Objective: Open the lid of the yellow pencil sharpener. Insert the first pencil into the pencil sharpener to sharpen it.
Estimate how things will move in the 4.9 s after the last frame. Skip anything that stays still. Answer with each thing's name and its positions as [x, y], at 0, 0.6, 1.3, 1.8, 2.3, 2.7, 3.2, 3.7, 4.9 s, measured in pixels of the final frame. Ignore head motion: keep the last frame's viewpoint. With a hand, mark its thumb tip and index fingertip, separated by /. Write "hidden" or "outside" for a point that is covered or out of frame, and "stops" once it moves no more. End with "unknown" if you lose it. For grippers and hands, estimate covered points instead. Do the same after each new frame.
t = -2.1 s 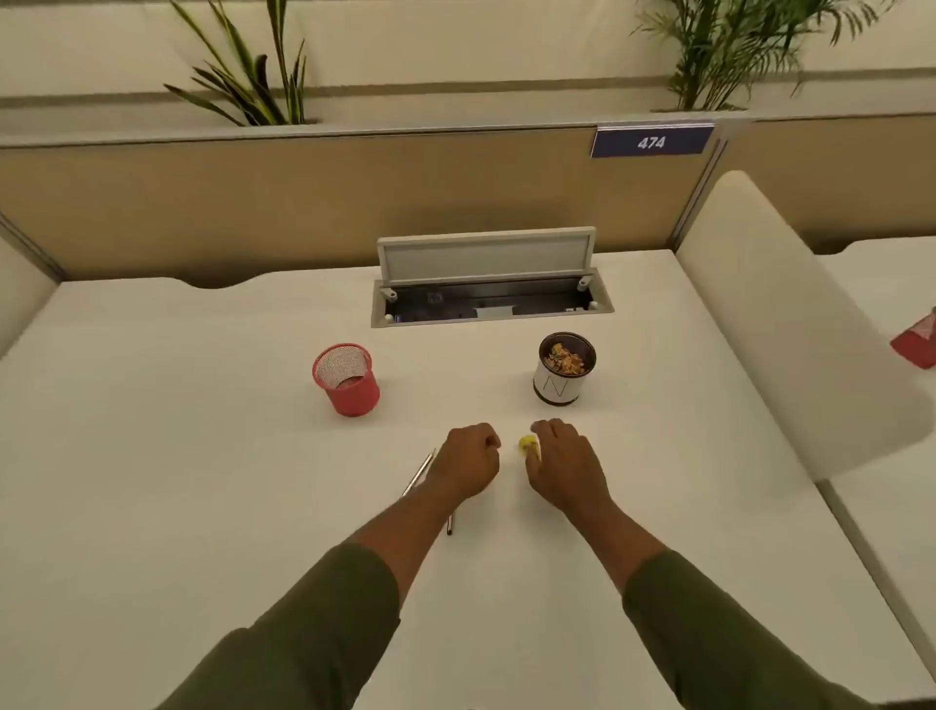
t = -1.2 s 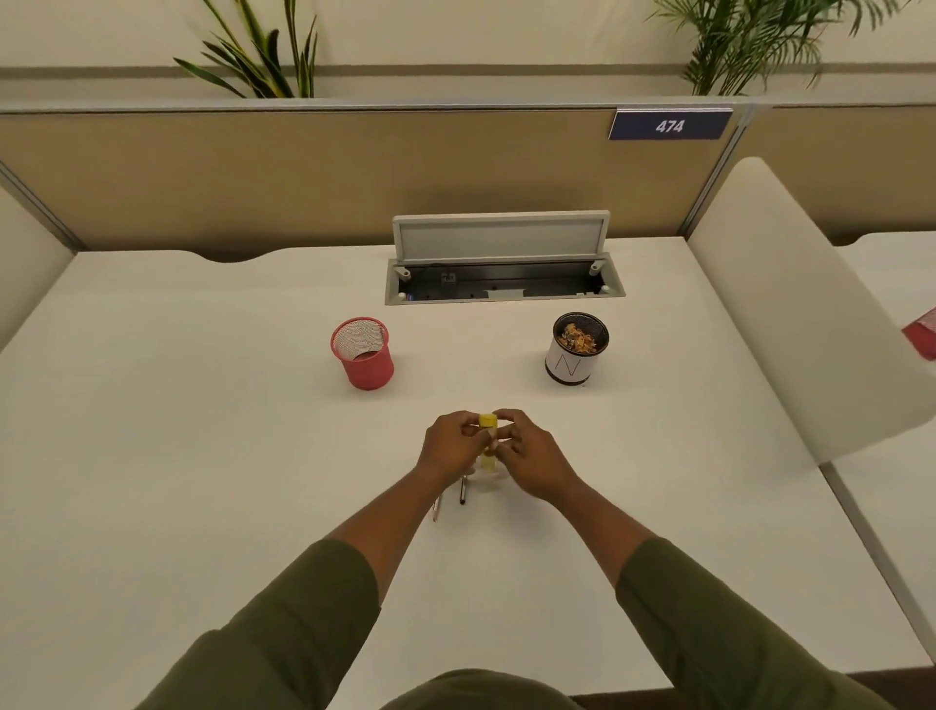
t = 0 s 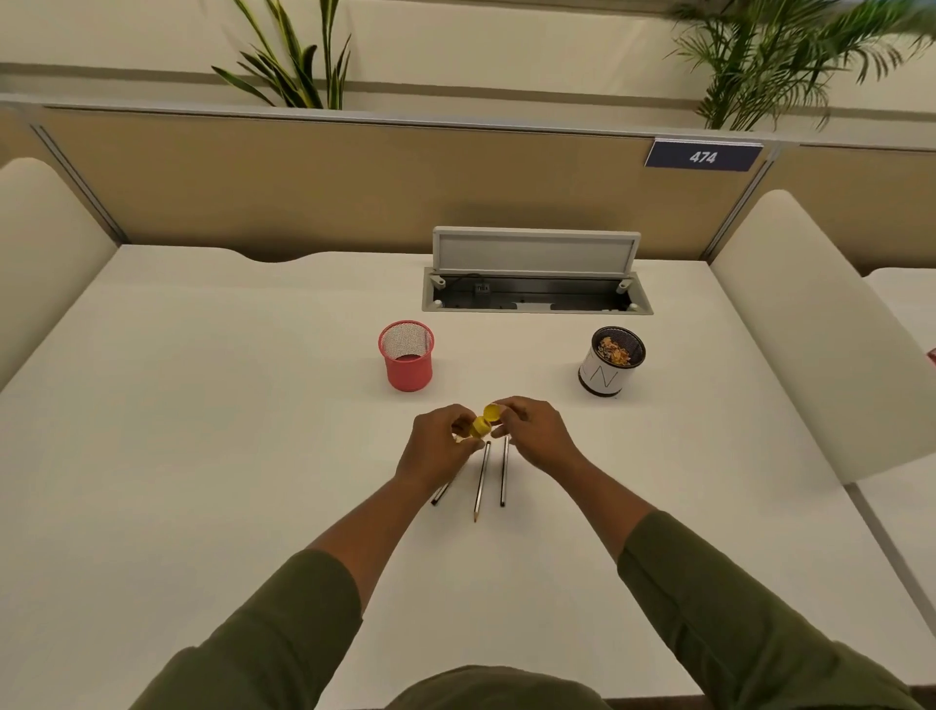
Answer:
yellow pencil sharpener: [483, 423] [454, 423] [460, 424] [463, 427] [467, 420] stops
striped silver pencil: [505, 471] [511, 467] [505, 431] [507, 430] [508, 422] [504, 429] [505, 422] [506, 425] [512, 420]
left hand: [484, 446]/[477, 426] [462, 438]/[454, 420] [464, 442]/[463, 421] [446, 437]/[452, 426] [453, 422]/[450, 420] [454, 425]/[454, 420] [443, 421]/[450, 420] [451, 427]/[447, 424] [445, 417]/[454, 416]
right hand: [503, 409]/[490, 416] [512, 466]/[519, 462] [520, 436]/[509, 428] [521, 437]/[520, 431] [516, 419]/[522, 442] [517, 442]/[528, 444] [508, 424]/[530, 442] [520, 433]/[530, 440] [523, 413]/[517, 438]

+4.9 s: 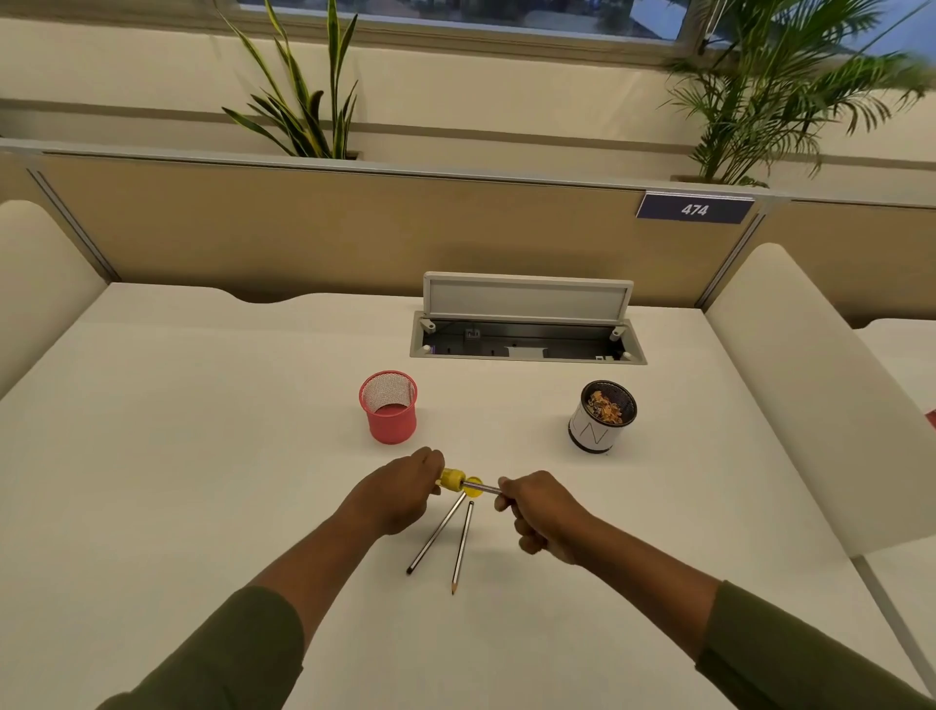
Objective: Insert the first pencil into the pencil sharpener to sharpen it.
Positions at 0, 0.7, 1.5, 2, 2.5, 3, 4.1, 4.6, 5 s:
left hand: [424, 479]/[433, 478] [415, 468]/[439, 463] [427, 473]/[443, 465] [405, 472]/[436, 465] [409, 478]/[437, 468] [412, 476]/[430, 469] [408, 467]/[433, 460] [407, 468]/[432, 463] [402, 471]/[427, 464]
right hand: [504, 479]/[497, 508] [500, 478]/[496, 503] [505, 472]/[504, 501] [504, 496]/[514, 499] [500, 487]/[493, 508] [494, 494]/[508, 502] [502, 475]/[496, 503] [493, 480]/[508, 496] [494, 485]/[497, 493]

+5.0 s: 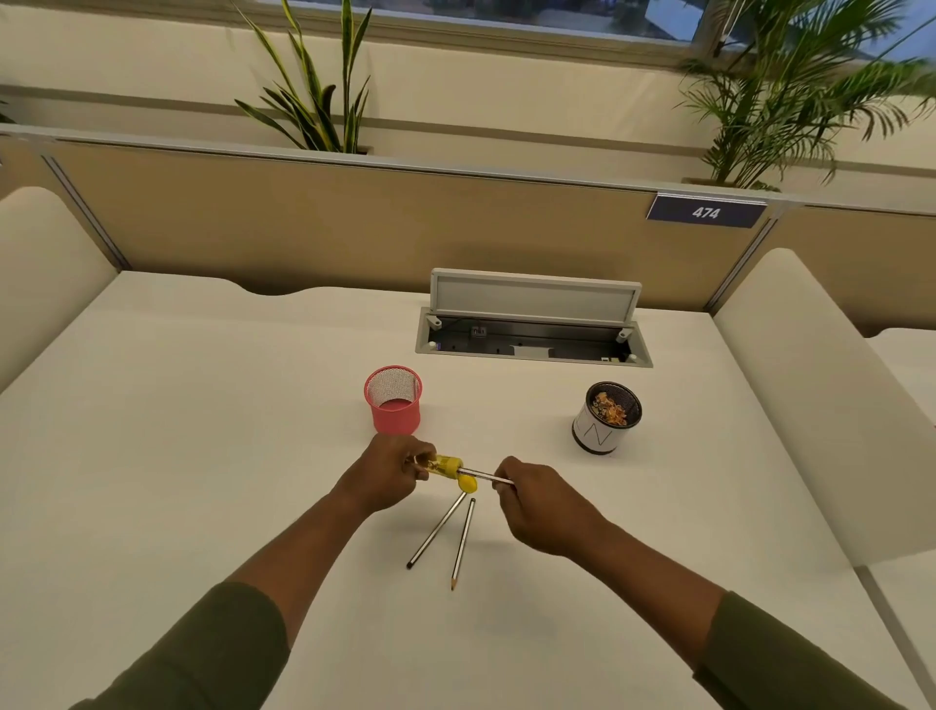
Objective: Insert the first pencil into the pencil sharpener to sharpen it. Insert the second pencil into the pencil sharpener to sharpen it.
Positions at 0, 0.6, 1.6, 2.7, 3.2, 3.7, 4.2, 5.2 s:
yellow pencil sharpener: [443, 466] [444, 469] [433, 463] [430, 471] [423, 470] [419, 472] [416, 476] [437, 489]
striped silver pencil: [488, 477] [483, 483] [472, 470] [481, 482] [506, 489] [511, 506] [514, 530] [514, 530]
striped silver pencil: [462, 543] [462, 543] [462, 543] [462, 543] [462, 543] [462, 543] [456, 541] [516, 489]
left hand: [405, 466]/[430, 460] [404, 469]/[431, 461] [397, 465]/[421, 454] [396, 480]/[414, 469] [393, 487]/[414, 476] [405, 490]/[407, 483] [406, 494]/[403, 489] [415, 504]/[420, 495]
right hand: [497, 482]/[500, 490] [496, 472]/[488, 501] [486, 481]/[493, 483] [500, 486]/[495, 494] [524, 499]/[507, 499] [516, 517]/[526, 529] [456, 526]/[478, 537] [509, 494]/[517, 486]

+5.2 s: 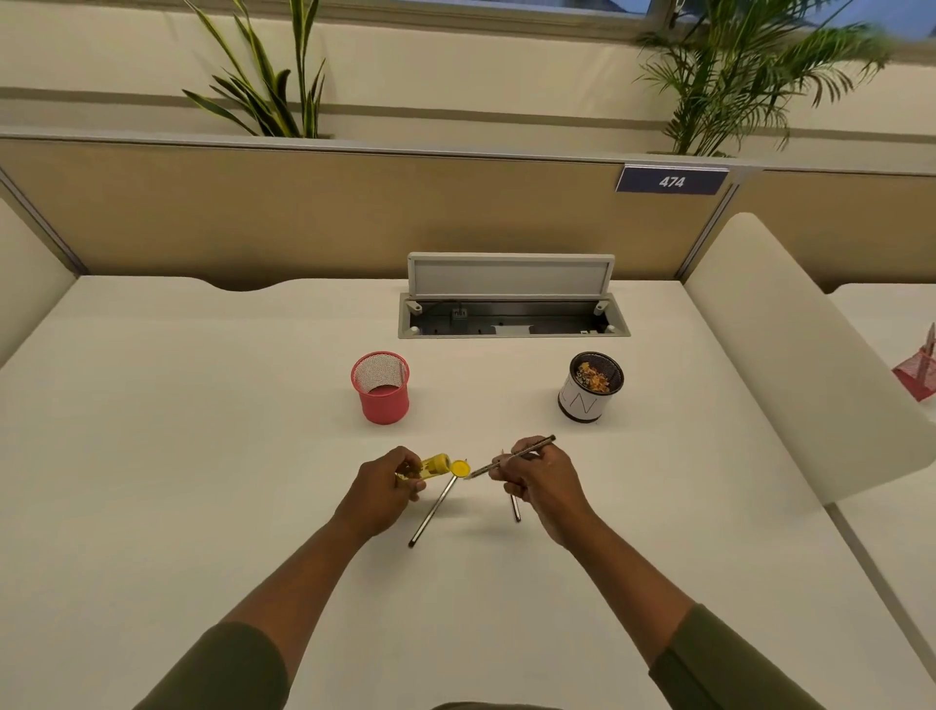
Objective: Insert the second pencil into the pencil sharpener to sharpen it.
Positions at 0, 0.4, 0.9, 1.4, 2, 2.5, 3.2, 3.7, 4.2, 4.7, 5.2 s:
yellow pencil sharpener: [433, 467] [442, 471] [443, 467] [443, 457] [434, 450] [440, 444] [441, 455] [436, 445] [436, 435] [429, 435] [428, 428]
striped silver pencil: [512, 457] [503, 460] [488, 473] [481, 456] [472, 450] [478, 447] [479, 451] [474, 455] [484, 442] [479, 445] [472, 443]
left hand: [413, 483]/[417, 474] [418, 484]/[429, 475] [412, 473]/[427, 467] [409, 465]/[427, 461] [397, 449]/[420, 443] [399, 445]/[424, 440] [422, 462]/[418, 463] [400, 445]/[415, 443] [415, 439]/[425, 422] [433, 442]/[436, 431] [437, 434]/[435, 421]
right hand: [505, 464]/[511, 456] [486, 469]/[494, 465] [493, 476]/[488, 470] [493, 465]/[500, 461] [487, 460]/[487, 452] [482, 449]/[504, 474] [496, 461]/[513, 461] [491, 451]/[492, 472] [496, 446]/[493, 454] [491, 454]/[487, 450] [486, 455]/[497, 461]

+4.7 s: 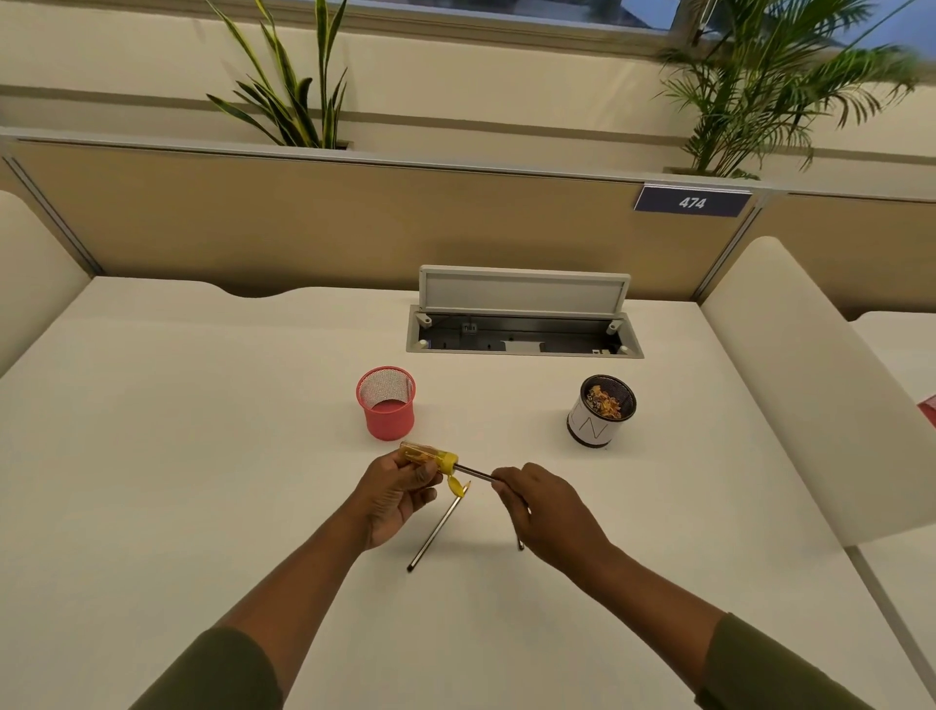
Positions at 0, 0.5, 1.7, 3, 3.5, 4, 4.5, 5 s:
right hand: [495, 482]/[492, 477] [490, 484]/[502, 489] [492, 477]/[491, 497] [492, 489]/[494, 492] [496, 481]/[493, 500] [485, 476]/[497, 498] [486, 473]/[496, 483] [492, 483]/[496, 493]

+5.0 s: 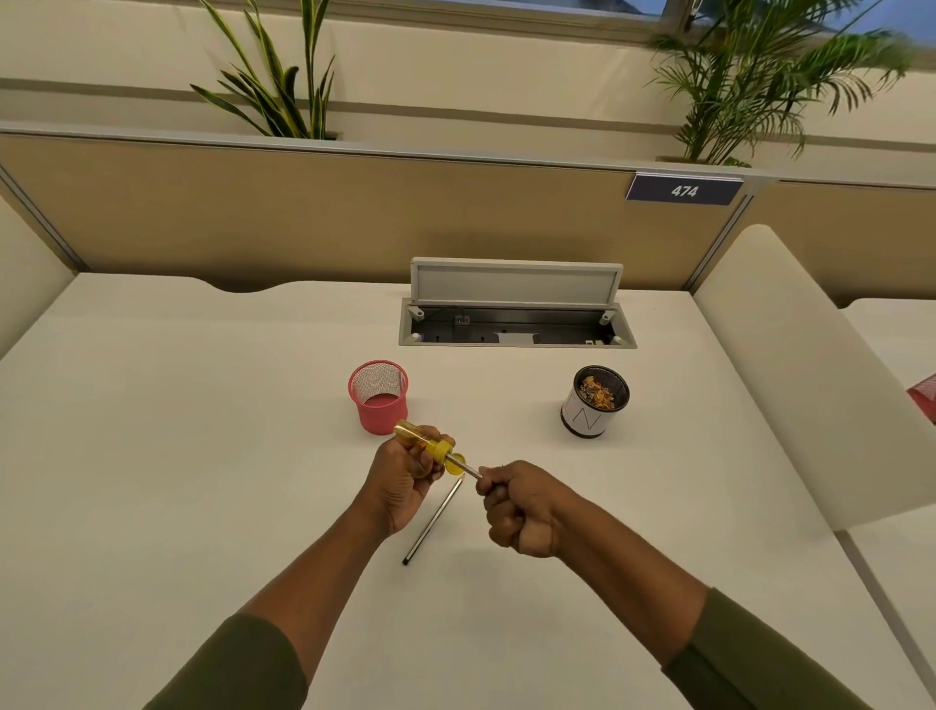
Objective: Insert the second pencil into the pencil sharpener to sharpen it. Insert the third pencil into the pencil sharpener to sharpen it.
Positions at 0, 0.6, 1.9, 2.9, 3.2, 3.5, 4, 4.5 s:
yellow pencil sharpener: [430, 444] [416, 448] [398, 460] [432, 456] [432, 452] [436, 451] [432, 442] [432, 434]
striped silver pencil: [469, 470] [486, 482] [491, 507] stops
striped silver pencil: [433, 520] [433, 520] [430, 520] [493, 496] [495, 483] [493, 476] [482, 462] [479, 463]
left hand: [436, 462]/[439, 438] [418, 462]/[420, 439] [401, 471]/[405, 456] [438, 461]/[441, 452] [435, 456]/[440, 448] [439, 456]/[444, 449] [434, 440]/[441, 435] [437, 440]/[440, 431]
right hand: [486, 476]/[489, 486] [501, 477]/[493, 509] [432, 501]/[450, 514] [505, 504]/[505, 493] [515, 497]/[510, 487] [509, 490]/[504, 473] [526, 484]/[513, 462] [501, 471]/[504, 500]

